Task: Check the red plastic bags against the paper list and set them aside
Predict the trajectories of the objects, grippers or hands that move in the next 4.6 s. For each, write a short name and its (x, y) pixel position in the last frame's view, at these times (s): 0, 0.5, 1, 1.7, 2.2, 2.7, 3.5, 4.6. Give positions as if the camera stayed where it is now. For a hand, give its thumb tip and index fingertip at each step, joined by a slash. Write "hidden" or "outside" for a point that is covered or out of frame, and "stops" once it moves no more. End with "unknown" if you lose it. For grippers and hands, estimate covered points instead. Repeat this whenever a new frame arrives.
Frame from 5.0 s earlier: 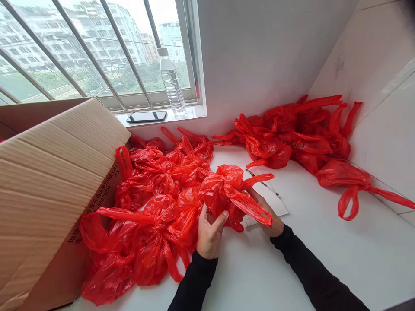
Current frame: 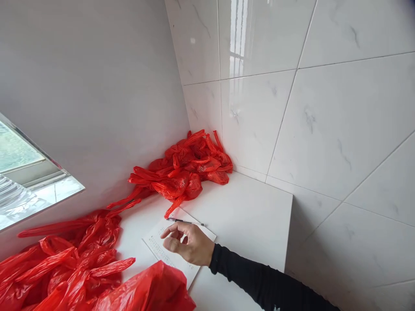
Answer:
knotted red plastic bag: hidden outside outside (165, 296) (169, 283) (166, 302) outside (165, 288)
right hand: (163, 249)/(160, 246) (158, 290)/(163, 286) (165, 275)/(171, 281) (169, 263)/(173, 266) (175, 252)/(173, 254) (172, 265)/(171, 264) (161, 309)/(159, 274) (167, 284)/(162, 262)

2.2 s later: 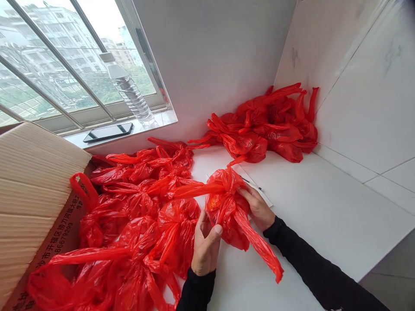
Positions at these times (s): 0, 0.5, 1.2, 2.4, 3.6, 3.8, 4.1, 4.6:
knotted red plastic bag: (227, 206) (223, 215) (219, 217) (223, 207) (221, 205) (224, 200) stops
left hand: (218, 224)/(213, 199) (205, 217)/(216, 211) unknown
right hand: (237, 187)/(232, 189) (233, 195)/(229, 194) (225, 216)/(221, 195) (229, 204)/(224, 189) (229, 203)/(225, 191) (231, 200)/(227, 190) (234, 195)/(228, 189) (233, 199)/(229, 193)

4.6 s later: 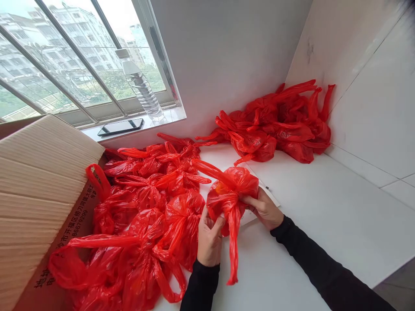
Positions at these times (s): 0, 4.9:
knotted red plastic bag: (231, 195) (181, 151)
left hand: (225, 215)/(220, 201) (226, 211)/(229, 203)
right hand: (239, 195)/(236, 188) (325, 114)/(314, 117)

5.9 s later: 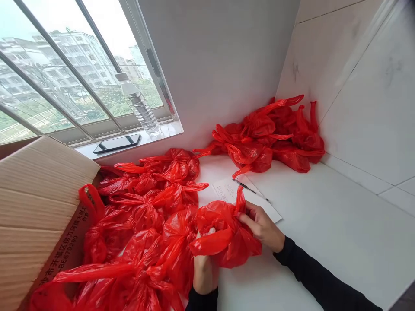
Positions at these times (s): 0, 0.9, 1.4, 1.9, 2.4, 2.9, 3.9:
left hand: (214, 234)/(212, 219) (211, 231)/(211, 220) (217, 229)/(214, 216) (221, 237)/(215, 216) (210, 227)/(216, 223) (223, 234)/(218, 218) (221, 235)/(219, 220)
right hand: (236, 211)/(235, 217) (239, 212)/(236, 214) (240, 213)/(238, 223) (238, 222)/(229, 211) (241, 213)/(234, 207) (242, 211)/(235, 201) (245, 206)/(233, 196)

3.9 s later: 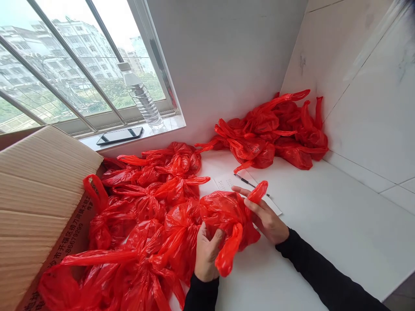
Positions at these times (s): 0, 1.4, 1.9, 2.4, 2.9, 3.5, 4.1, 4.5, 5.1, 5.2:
knotted red plastic bag: (228, 220) (231, 228) (231, 230) (226, 234) (223, 219) (222, 211) (224, 208) (225, 212) (226, 218) (223, 218)

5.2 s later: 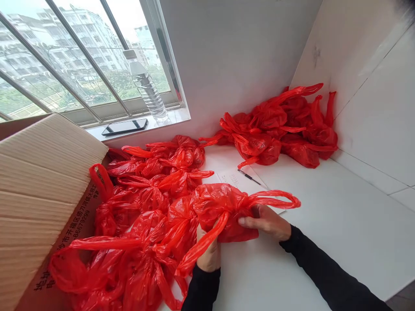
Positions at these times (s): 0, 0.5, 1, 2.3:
knotted red plastic bag: (226, 212) (225, 207) (229, 211) (237, 229)
left hand: (220, 219)/(213, 202) (231, 222)/(222, 201) (231, 220)/(219, 202) (225, 220)/(227, 231)
right hand: (240, 221)/(231, 210) (241, 213)/(235, 202) (249, 195)/(240, 194) (251, 230)/(241, 227)

